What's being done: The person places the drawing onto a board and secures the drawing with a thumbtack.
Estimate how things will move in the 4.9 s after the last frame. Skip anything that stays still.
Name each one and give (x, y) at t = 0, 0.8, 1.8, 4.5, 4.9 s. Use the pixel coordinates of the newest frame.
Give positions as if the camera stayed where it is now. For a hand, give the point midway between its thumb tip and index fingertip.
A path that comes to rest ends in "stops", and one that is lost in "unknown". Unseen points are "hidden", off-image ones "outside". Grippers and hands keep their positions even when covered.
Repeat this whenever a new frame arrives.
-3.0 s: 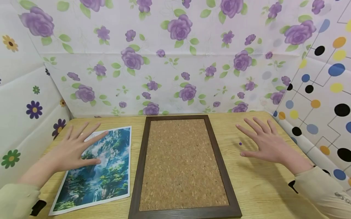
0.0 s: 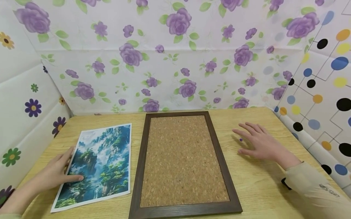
mountain landscape drawing: (100, 162) (101, 163) (101, 163) (106, 142) (117, 135)
left hand: (79, 158) (79, 166) (78, 164) (75, 146) (88, 140)

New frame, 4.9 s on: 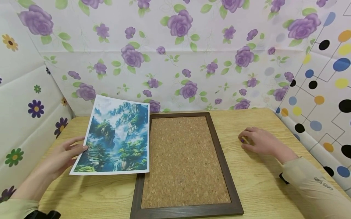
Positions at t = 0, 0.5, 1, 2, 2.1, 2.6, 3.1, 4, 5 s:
mountain landscape drawing: (118, 136) (134, 133) (148, 134) (169, 147) (170, 148) (172, 151) (173, 152) (173, 153) (183, 156)
left hand: (89, 140) (107, 138) (121, 138) (141, 148) (142, 148) (144, 151) (146, 152) (146, 149) (154, 154)

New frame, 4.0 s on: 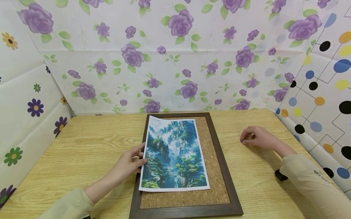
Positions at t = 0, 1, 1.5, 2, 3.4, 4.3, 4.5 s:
mountain landscape drawing: (173, 153) (183, 156) (184, 157) (182, 157) hidden (182, 157) (182, 157)
purple thumbtack: (242, 141) (242, 141) (242, 142) (242, 142) (216, 122) (190, 117) (186, 118)
left hand: (146, 149) (154, 154) (154, 156) (153, 158) unknown
right hand: (238, 141) (238, 141) (238, 141) (238, 141) (213, 122) (188, 118) (184, 119)

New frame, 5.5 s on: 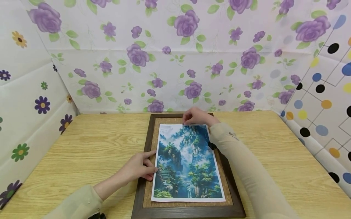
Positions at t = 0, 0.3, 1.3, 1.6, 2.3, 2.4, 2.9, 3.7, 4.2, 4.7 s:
left hand: (156, 158) (156, 158) (156, 158) (157, 158) (157, 158) (157, 158) (156, 158) (156, 158) (155, 159) (155, 147)

